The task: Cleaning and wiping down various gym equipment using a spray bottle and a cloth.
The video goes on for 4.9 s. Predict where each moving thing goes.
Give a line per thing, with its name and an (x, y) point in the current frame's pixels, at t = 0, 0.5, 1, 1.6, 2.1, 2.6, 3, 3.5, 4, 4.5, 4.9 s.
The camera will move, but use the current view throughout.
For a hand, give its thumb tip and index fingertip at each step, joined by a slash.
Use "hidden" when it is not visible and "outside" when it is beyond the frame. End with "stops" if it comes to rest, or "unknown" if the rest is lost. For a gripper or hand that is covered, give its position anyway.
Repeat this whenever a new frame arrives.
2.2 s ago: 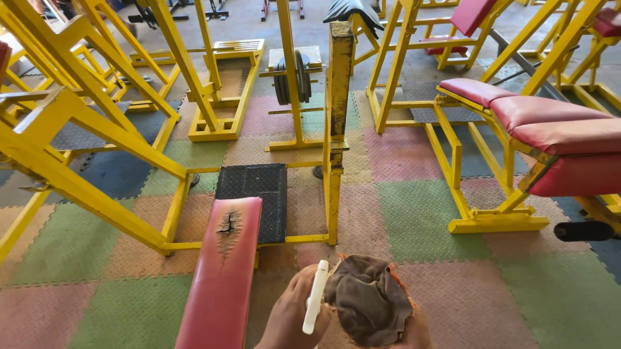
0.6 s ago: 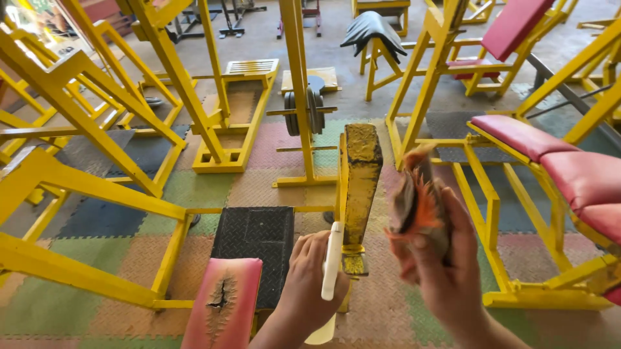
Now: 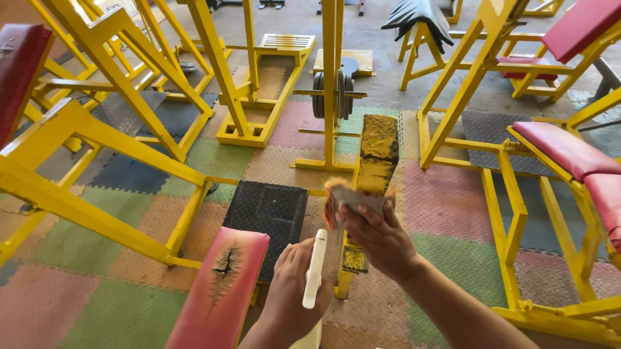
white spray bottle: (312, 281) (315, 281) (311, 285) (315, 285) (310, 286) (297, 295) (288, 297) (316, 303) (359, 300) (364, 301) (325, 275)
brown and orange cloth: (351, 202) (349, 247) (333, 151) (335, 136) (348, 240) (361, 243) (317, 210) (321, 252) (413, 278) (394, 282) (365, 246)
left hand: (322, 284)/(318, 245) (321, 286)/(321, 242) (322, 294)/(318, 245) (322, 292)/(317, 247) (318, 295)/(315, 246) (302, 301)/(297, 256) (297, 306)/(288, 259) (321, 312)/(320, 265) (365, 310)/(360, 265) (370, 307)/(356, 262) (332, 278)/(322, 243)
right hand: (356, 226)/(338, 213) (373, 272)/(357, 264) (327, 183)/(333, 151) (322, 164)/(331, 149) (351, 262)/(339, 254) (358, 270)/(360, 253) (313, 238)/(307, 223) (320, 275)/(316, 263) (420, 260)/(411, 260) (405, 262)/(389, 259) (377, 228)/(365, 225)

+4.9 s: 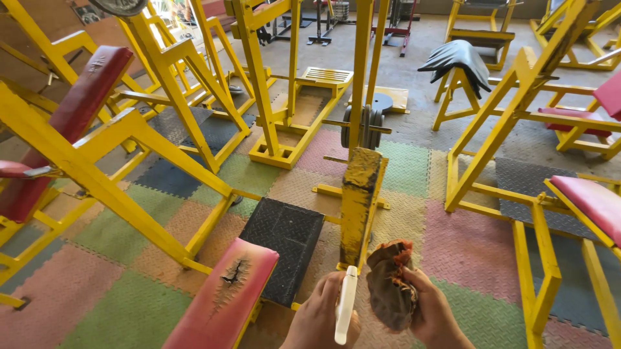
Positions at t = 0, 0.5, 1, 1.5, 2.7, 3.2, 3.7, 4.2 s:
white spray bottle: (345, 308) (336, 278) (379, 275) (398, 275) (411, 274) (404, 277) (403, 282) (399, 283)
brown and orange cloth: (391, 285) (383, 242) (403, 216) (409, 212) (393, 147) (373, 220) (401, 213) (389, 183)
left hand: (352, 313)/(346, 275) (343, 283)/(335, 248) (384, 276)/(363, 247) (403, 270)/(383, 258) (416, 260)/(392, 242) (410, 267)/(387, 248) (406, 271)/(384, 254) (402, 271)/(377, 250)
right hand: (406, 268)/(394, 263) (395, 229)/(387, 226) (411, 200)/(398, 196) (415, 194)/(399, 189) (391, 180)/(398, 145) (369, 248)/(374, 220) (407, 223)/(402, 198) (384, 213)/(392, 178)

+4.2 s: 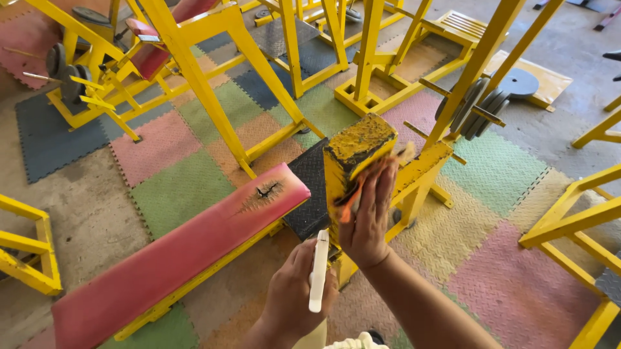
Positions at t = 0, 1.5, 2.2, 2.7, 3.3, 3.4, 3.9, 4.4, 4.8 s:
white spray bottle: (317, 282) (339, 288) (341, 285) (337, 289) (330, 289) (331, 288) (332, 290) stops
brown and orange cloth: (369, 179) (393, 176) (382, 176) (378, 156) (355, 222) (353, 232) (351, 196) (422, 190) (390, 179)
left hand: (329, 274)/(318, 240) (348, 283)/(338, 253) (349, 282)/(340, 252) (346, 288)/(338, 256) (341, 283)/(332, 252) (342, 284)/(334, 253) (343, 284)/(330, 250) (342, 285)/(331, 255) (346, 286)/(333, 254)
right hand: (346, 209)/(374, 176) (392, 179)/(390, 167) (373, 191)/(373, 182) (400, 159)/(377, 146) (349, 246)/(358, 220) (352, 256)/(355, 230) (356, 221)/(351, 199) (424, 186)/(428, 171) (379, 192)/(389, 174)

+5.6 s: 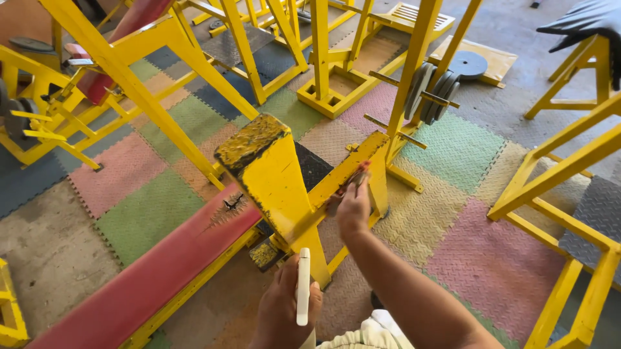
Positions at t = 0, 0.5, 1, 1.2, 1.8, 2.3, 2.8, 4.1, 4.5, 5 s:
white spray bottle: (303, 294) (351, 267) (366, 243) (372, 230) (373, 220) (351, 239) (310, 274) (274, 299) (275, 301) (270, 305)
brown and orange cloth: (351, 186) (388, 170) (368, 182) (395, 161) (376, 181) (368, 178) (363, 186) (302, 225) (318, 226) (296, 221)
left hand: (314, 287)/(300, 254) (359, 262)/(343, 234) (373, 238)/(358, 216) (377, 225)/(365, 206) (380, 212)/(369, 200) (357, 230)/(340, 214) (316, 264)/(299, 245) (282, 290)/(271, 267) (283, 294)/(272, 270) (280, 292)/(263, 261)
right hand: (350, 185)/(363, 170) (390, 165)/(389, 157) (383, 171)/(375, 167) (411, 152)/(401, 149) (388, 172)/(379, 171) (376, 160)/(359, 165) (371, 169)/(360, 168) (296, 239)/(309, 221) (314, 226)/(316, 217) (307, 216)/(303, 211)

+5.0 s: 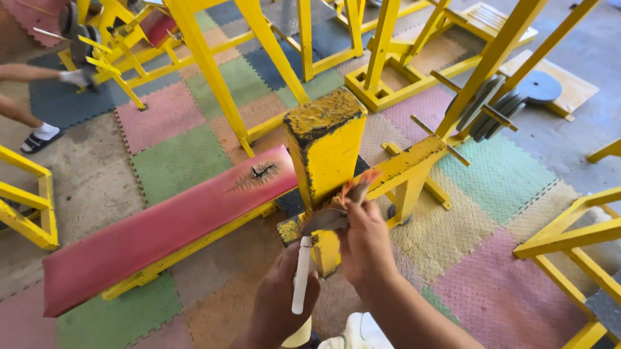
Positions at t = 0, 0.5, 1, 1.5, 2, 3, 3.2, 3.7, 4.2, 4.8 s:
white spray bottle: (301, 285) (296, 289) (300, 291) (300, 290) (315, 294) (323, 296) (324, 299) (317, 302) (337, 299) (349, 304)
brown and orange cloth: (340, 206) (352, 185) (341, 190) (367, 100) (362, 199) (334, 202) (367, 184) (349, 198) (380, 176) (383, 176)
left hand: (313, 274)/(302, 239) (309, 276)/(299, 239) (312, 280)/(301, 242) (312, 281)/(301, 245) (328, 287)/(316, 251) (335, 287)/(322, 253) (335, 287)/(323, 255) (328, 292)/(315, 258) (348, 290)/(336, 256) (361, 296)/(350, 262)
right hand: (352, 203)/(349, 197) (339, 208)/(346, 187) (335, 207)/(344, 180) (362, 127)/(365, 109) (331, 220)/(328, 202) (343, 221)/(334, 203) (362, 206)/(362, 181) (339, 208)/(334, 192) (375, 195)/(373, 178) (386, 195)/(386, 179)

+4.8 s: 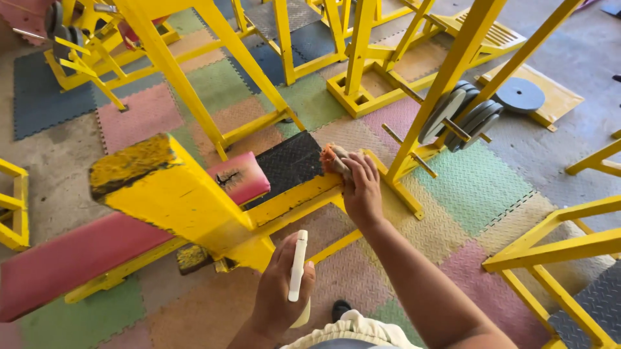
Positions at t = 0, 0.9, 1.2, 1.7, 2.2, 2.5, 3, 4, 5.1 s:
white spray bottle: (297, 274) (318, 268) (326, 249) (329, 235) (347, 212) (348, 194) (331, 167) (323, 174) (319, 164)
brown and orange cloth: (339, 162) (376, 216) (388, 214) (383, 197) (376, 167) (373, 152) (339, 129) (323, 155) (319, 121)
left hand: (308, 267)/(299, 236) (330, 264)/(321, 234) (339, 245)/(332, 218) (340, 231)/(333, 210) (352, 214)/(341, 188) (353, 193)/(342, 179) (337, 165)/(326, 156) (328, 173)/(313, 160) (321, 161)/(306, 148)
right hand: (342, 180)/(341, 164) (385, 206)/(378, 205) (399, 205)/(390, 203) (394, 188)/(385, 188) (383, 157)/(374, 158) (378, 139)/(372, 142) (345, 126)/(337, 126) (327, 162)/(319, 150) (328, 120)/(322, 126)

